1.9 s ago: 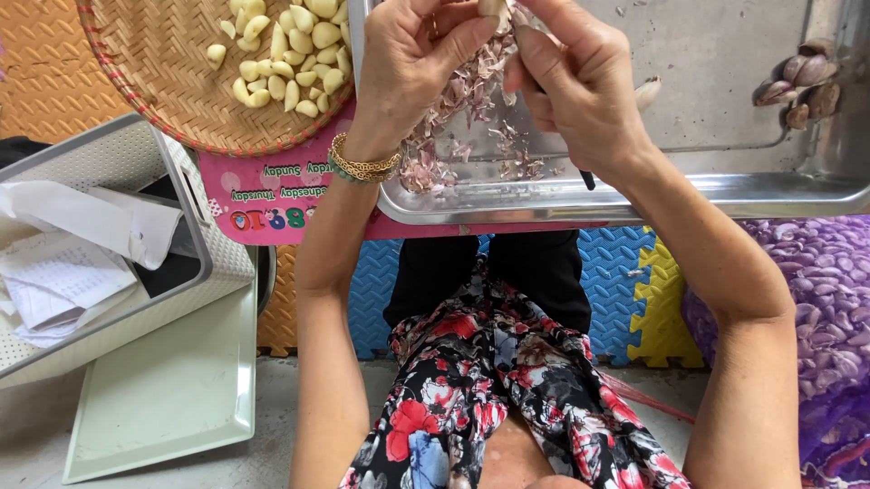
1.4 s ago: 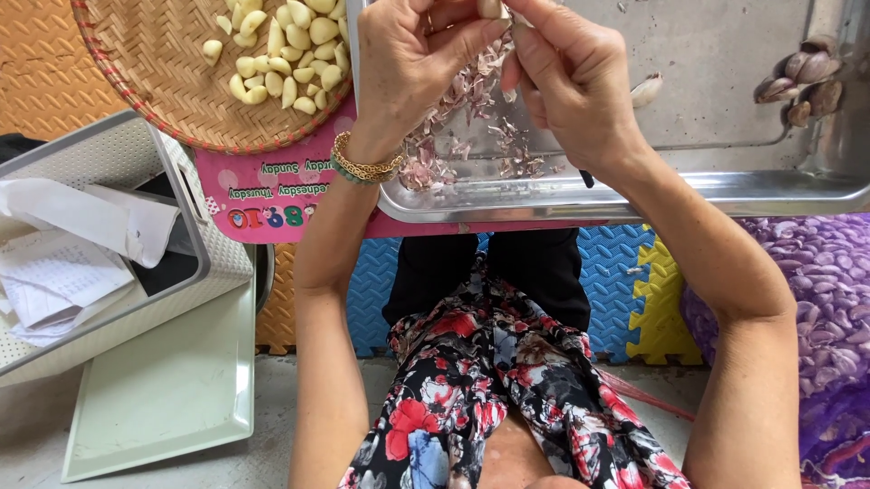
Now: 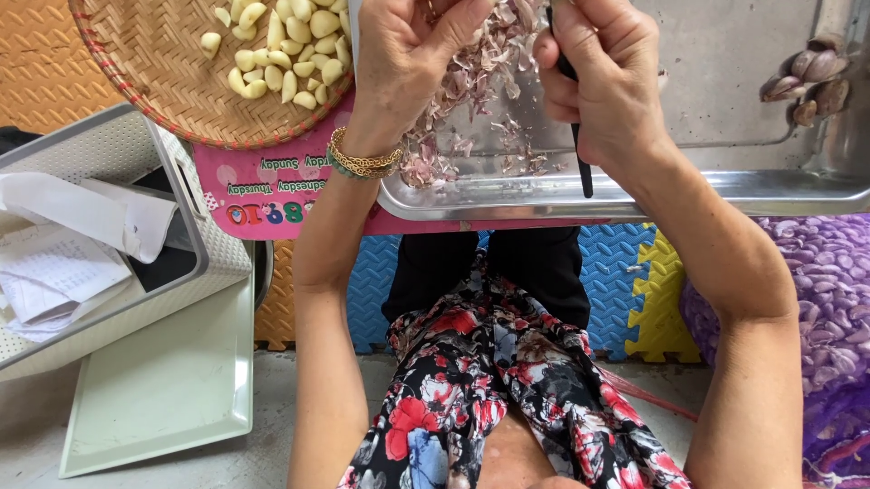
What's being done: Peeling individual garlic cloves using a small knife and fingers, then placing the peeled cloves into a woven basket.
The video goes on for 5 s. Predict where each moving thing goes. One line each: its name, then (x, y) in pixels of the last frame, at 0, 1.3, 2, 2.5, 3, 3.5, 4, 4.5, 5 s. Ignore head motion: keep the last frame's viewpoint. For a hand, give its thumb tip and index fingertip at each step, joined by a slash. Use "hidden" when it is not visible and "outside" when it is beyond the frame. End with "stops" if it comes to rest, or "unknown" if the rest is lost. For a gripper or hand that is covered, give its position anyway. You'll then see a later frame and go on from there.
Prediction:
small black-handled knife: (563, 62) (553, 69) (559, 62) (548, 74) (545, 73) (549, 71) (551, 69) (557, 68) (546, 71)
left hand: (485, 8)/outside (491, 17)/outside (479, 12)/(475, 29) (481, 11)/(477, 18) (497, 14)/(486, 18) (497, 25)/(493, 5) (498, 31)/(488, 2) (476, 10)/(468, 20) (482, 17)/(477, 1)
right hand: (559, 16)/(549, 17) (538, 19)/outside (556, 19)/(537, 6) (533, 35)/outside (528, 28)/(508, 2) (539, 19)/(519, 19) (548, 19)/(528, 8) (556, 23)/(533, 9) (539, 27)/(523, 5)

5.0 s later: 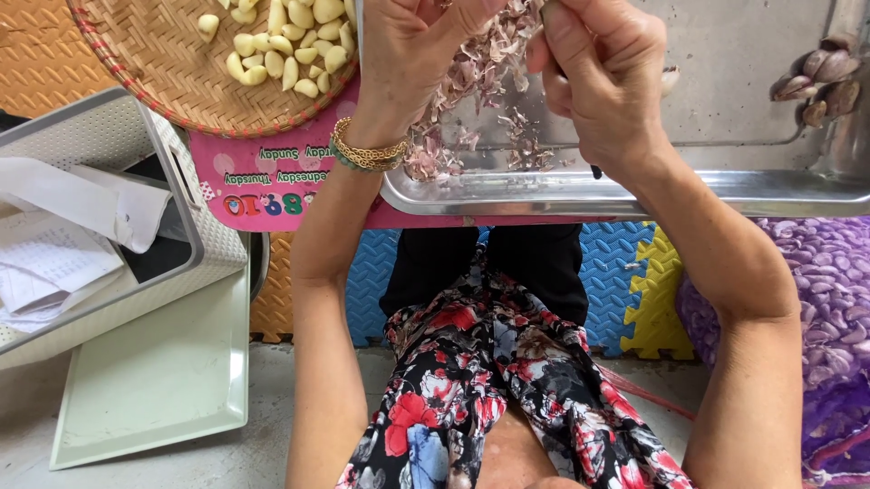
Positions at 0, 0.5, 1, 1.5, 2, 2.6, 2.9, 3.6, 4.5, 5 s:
garlic clove: hidden hidden (518, 1) (525, 8) (526, 8) (531, 10) (531, 10) hidden (513, 11) (501, 12)
left hand: (494, 6)/outside (492, 12)/outside (501, 8)/(494, 5) (509, 12)/(499, 5) (515, 12)/(502, 1) (519, 19)/outside (512, 18)/(505, 15) (516, 22)/(510, 7) (533, 12)/(511, 3) (516, 9)/outside
right hand: (552, 17)/outside (562, 6)/(548, 4) (552, 26)/outside (536, 41)/outside (539, 34)/outside (548, 28)/outside (552, 30)/outside (554, 28)/outside (549, 24)/outside (539, 29)/outside

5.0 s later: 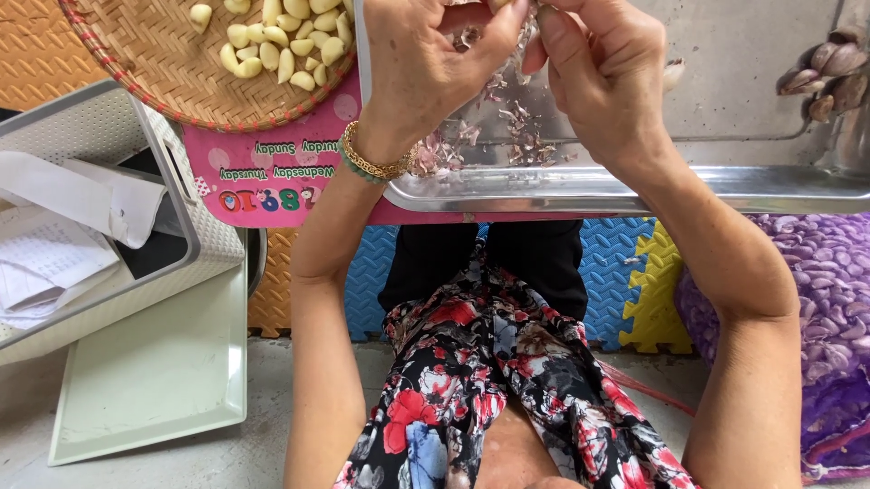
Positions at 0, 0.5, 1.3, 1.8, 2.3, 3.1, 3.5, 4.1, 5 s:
small black-handled knife: (559, 61) (558, 64) (574, 62) (591, 49) (616, 36) (584, 48) (554, 56) (555, 52) (573, 44)
garlic clove: (504, 4) (508, 7) hidden hidden hidden hidden hidden outside outside
left hand: (519, 1)/outside (524, 2)/outside outside outside outside outside outside/(484, 4) (513, 13)/(492, 7) (515, 12)/outside
right hand: (543, 22)/outside (550, 17)/outside (557, 26)/outside outside/(580, 13) outside/(599, 19) (571, 6)/outside (541, 33)/outside (549, 20)/outside (549, 30)/outside

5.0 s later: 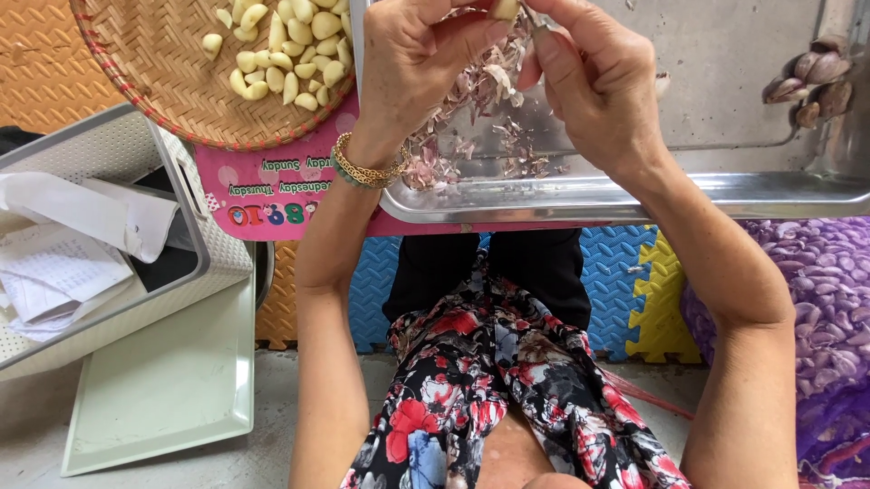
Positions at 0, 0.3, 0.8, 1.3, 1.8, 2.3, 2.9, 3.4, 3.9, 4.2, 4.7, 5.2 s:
small black-handled knife: (560, 61) (558, 61) (563, 83) (562, 82) (560, 72) (552, 60) (573, 71) (575, 62) (561, 69) (553, 67) (572, 27) (535, 24)
left hand: (505, 33)/outside (503, 37)/outside (504, 44)/outside (499, 45)/outside (507, 35)/outside (513, 37)/outside (485, 21)/outside (463, 13)/outside (496, 36)/outside (494, 29)/outside (490, 28)/outside (483, 13)/outside
right hand: (537, 48)/outside (542, 44)/outside (548, 39)/outside (550, 34)/outside (542, 43)/outside (541, 43)/outside (575, 22)/outside (575, 13)/(556, 10) (559, 27)/outside (547, 36)/outside (563, 14)/outside (534, 43)/outside

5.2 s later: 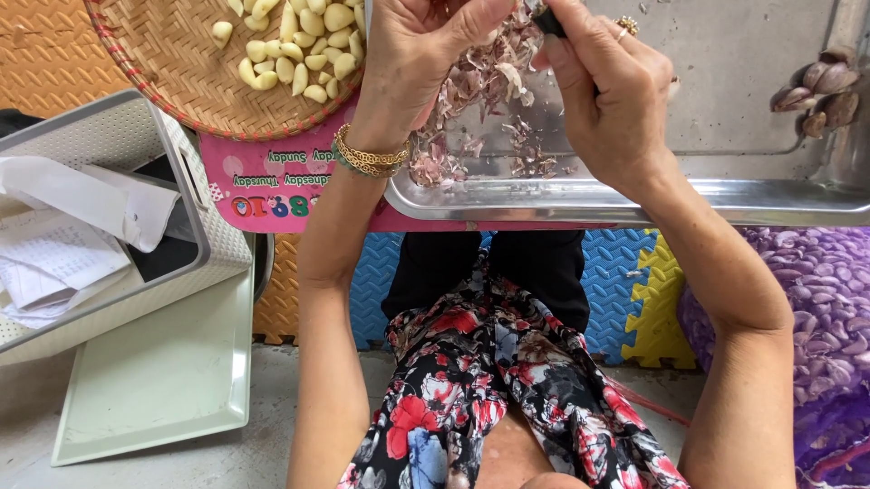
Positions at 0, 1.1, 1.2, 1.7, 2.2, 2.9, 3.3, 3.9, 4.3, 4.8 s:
small black-handled knife: (549, 23) (549, 23) (551, 19) (551, 22) (560, 19) (614, 64) (579, 25) (561, 18) (600, 35) (622, 31)
left hand: (498, 10)/outside (504, 12)/outside (504, 13)/outside (505, 16)/outside (512, 28)/(505, 1) (506, 31)/(513, 2) (494, 17)/outside (502, 21)/outside (513, 39)/(525, 11) (514, 36)/(529, 17)
right hand: (547, 42)/outside (553, 41)/outside (555, 38)/outside (555, 38)/outside (558, 25)/outside (612, 8)/(606, 30) (576, 21)/(575, 69) (562, 33)/(551, 15) (542, 30)/(557, 32) (571, 4)/(568, 20)

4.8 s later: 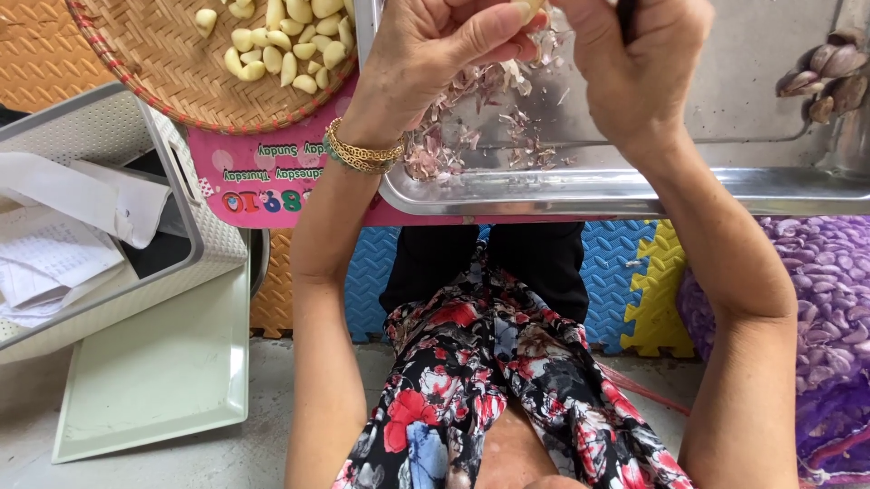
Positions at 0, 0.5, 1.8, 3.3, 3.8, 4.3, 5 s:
small black-handled knife: (625, 16) (552, 6) (553, 9) (560, 7) (550, 11) stops
garlic clove: (527, 8) hidden hidden outside (513, 1) (520, 6) (517, 8)
left hand: (512, 22)/(528, 2) (492, 0)/outside (510, 10)/(508, 4) outside outside (495, 3)/outside (495, 8)/outside
right hand: outside/(569, 6) (564, 17)/outside (552, 21)/outside (569, 24)/outside (560, 28)/outside (558, 27)/outside (558, 24)/outside

